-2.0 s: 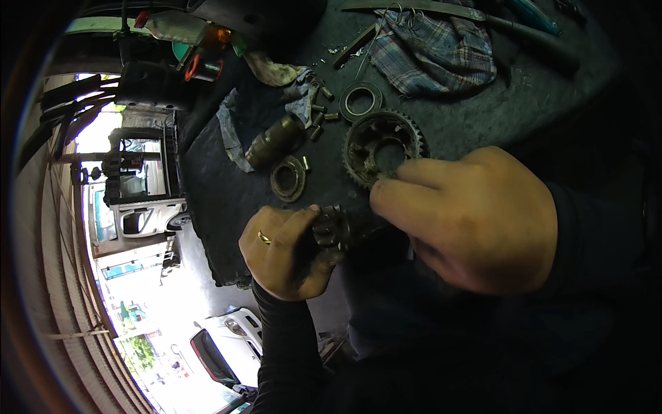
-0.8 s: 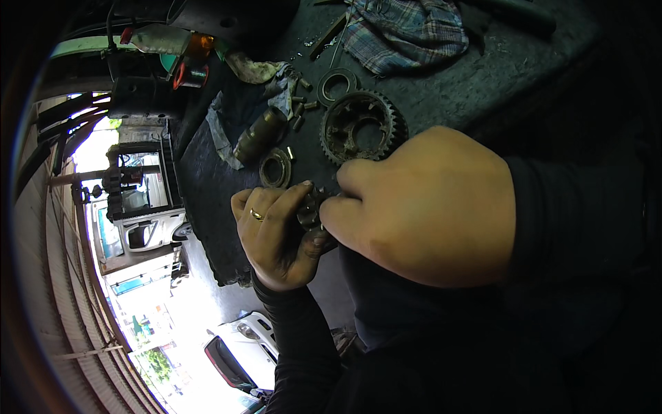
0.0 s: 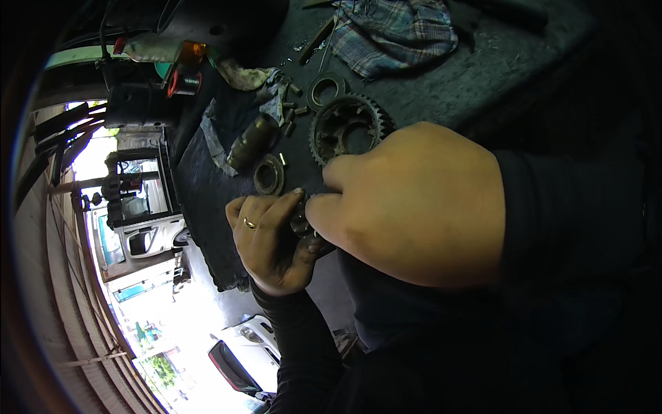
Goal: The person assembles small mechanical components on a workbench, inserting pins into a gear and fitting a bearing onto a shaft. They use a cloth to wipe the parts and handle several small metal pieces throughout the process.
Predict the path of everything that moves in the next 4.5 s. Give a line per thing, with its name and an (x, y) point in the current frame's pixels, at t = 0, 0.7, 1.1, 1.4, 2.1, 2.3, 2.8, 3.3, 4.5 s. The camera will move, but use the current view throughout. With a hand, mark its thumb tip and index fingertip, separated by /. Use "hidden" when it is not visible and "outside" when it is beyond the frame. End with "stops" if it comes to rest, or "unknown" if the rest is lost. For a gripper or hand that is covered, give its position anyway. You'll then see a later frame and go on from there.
right hand: (357, 227)/(353, 210) (354, 239)/(354, 219) (359, 235)/(351, 216) (363, 234)/(352, 218) (367, 243)/(360, 224) (368, 243)/(360, 222) (361, 237)/(353, 218) (371, 228)/(355, 211) (361, 239)/(354, 219)

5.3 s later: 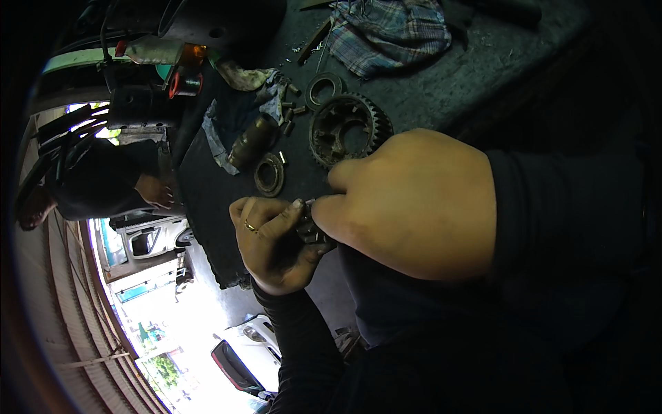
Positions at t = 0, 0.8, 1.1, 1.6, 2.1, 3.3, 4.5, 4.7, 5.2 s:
left hand: (333, 243)/(297, 201) (323, 234)/(289, 207) (322, 237)/(288, 204) (322, 233)/(290, 203) (323, 230)/(288, 202) (319, 235)/(284, 209) (318, 233)/(287, 216) (325, 235)/(287, 214) (328, 233)/(286, 216)
right hand: (368, 235)/(355, 224) (375, 235)/(357, 220) (373, 231)/(359, 215) (365, 212)/(356, 199) (359, 219)/(354, 208) (359, 233)/(348, 220) (354, 237)/(343, 222) (356, 236)/(342, 218) (354, 224)/(345, 212)

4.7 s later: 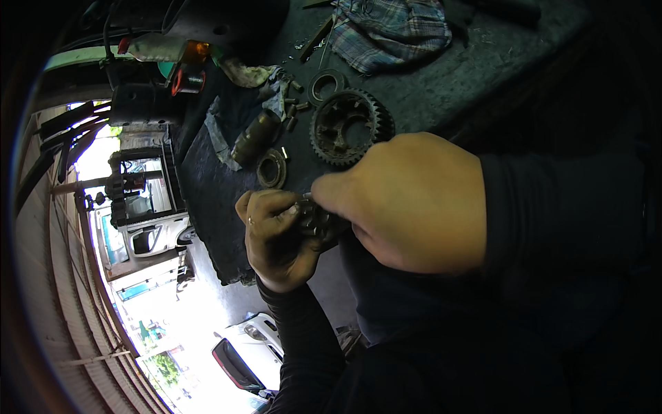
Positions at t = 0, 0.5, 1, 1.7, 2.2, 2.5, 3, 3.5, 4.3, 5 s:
small dark pinion gear: (313, 216) (316, 215) (315, 215) (315, 214) (312, 215) (312, 214) (310, 214) (304, 215) (311, 215) (282, 223)
left hand: (329, 230)/(291, 208) (331, 228)/(290, 210) (323, 229)/(292, 211) (326, 227)/(295, 210) (325, 226)/(294, 207) (322, 228)/(294, 208) (320, 228)/(292, 207) (318, 227)/(291, 207) (317, 229)/(289, 207) (301, 236)/(261, 193)
right hand: (359, 230)/(346, 213) (358, 218)/(350, 206) (370, 217)/(363, 208) (355, 233)/(349, 221) (358, 239)/(352, 226) (355, 234)/(350, 224) (366, 234)/(355, 218) (356, 225)/(347, 210) (353, 216)/(346, 202) (394, 122)/(367, 110)

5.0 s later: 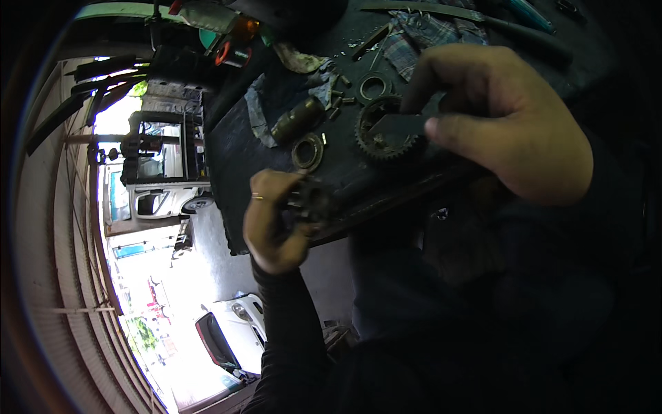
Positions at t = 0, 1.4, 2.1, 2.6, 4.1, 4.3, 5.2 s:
small dark pinion gear: (309, 203) (297, 191) (328, 185) (327, 187) (328, 195) (331, 195) (339, 189)
thin flat metal blade: (399, 125) (394, 175) (359, 188) (358, 189) hidden hidden (359, 187)
left hand: (324, 218)/(295, 171) (305, 208)/(278, 169) (337, 206)/(315, 163) (329, 204)/(315, 164) (334, 213)/(314, 180) (340, 213)/(321, 179) (347, 213)/(319, 178)
right hand: (431, 131)/(410, 117) (419, 174)/(397, 153) (381, 201)/(369, 179) (378, 200)/(368, 182) (367, 208)/(361, 189) (374, 213)/(365, 194) (375, 205)/(370, 185)

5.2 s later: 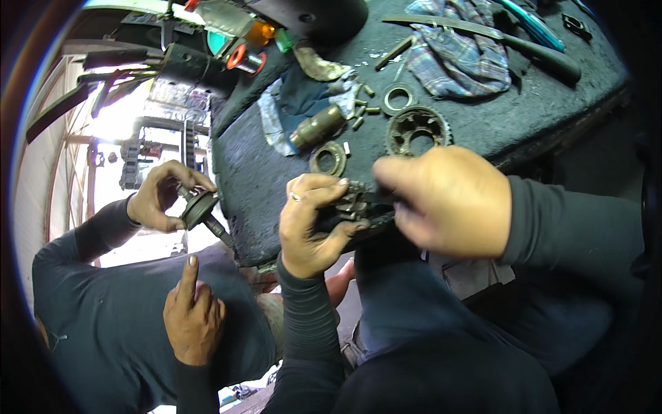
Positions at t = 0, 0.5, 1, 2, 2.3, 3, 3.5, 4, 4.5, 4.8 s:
left hand: (362, 226)/(334, 190) (359, 227)/(332, 195) (364, 229)/(335, 193) (363, 226)/(331, 194) (359, 223)/(329, 186) (358, 214)/(329, 177) (358, 216)/(328, 179) (358, 224)/(328, 186) (355, 228)/(325, 199) (357, 229)/(325, 204)
right hand: (397, 217)/(392, 197) (395, 225)/(392, 205) (404, 225)/(395, 206) (405, 217)/(395, 199) (402, 219)/(392, 200) (394, 221)/(384, 192) (387, 205)/(381, 189) (389, 213)/(384, 196) (386, 222)/(384, 203) (388, 219)/(386, 203)

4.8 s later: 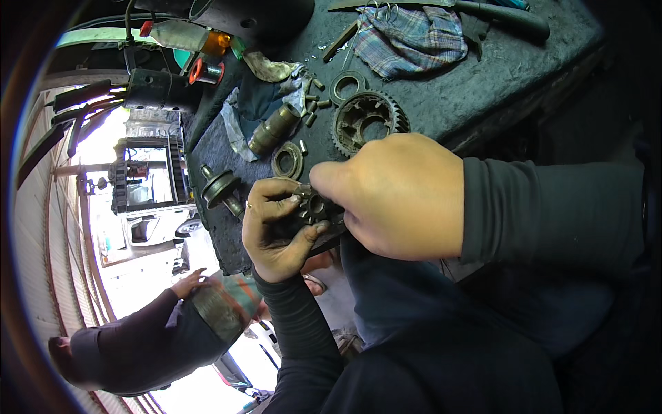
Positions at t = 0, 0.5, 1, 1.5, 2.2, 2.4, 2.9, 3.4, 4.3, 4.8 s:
right hand: (351, 213)/(345, 196) (354, 214)/(347, 199) (356, 211)/(350, 196) (354, 214)/(349, 197) (353, 210)/(347, 193) (357, 216)/(349, 197) (359, 216)/(346, 200) (354, 215)/(346, 198) (350, 210)/(342, 195) (368, 208)/(348, 183)

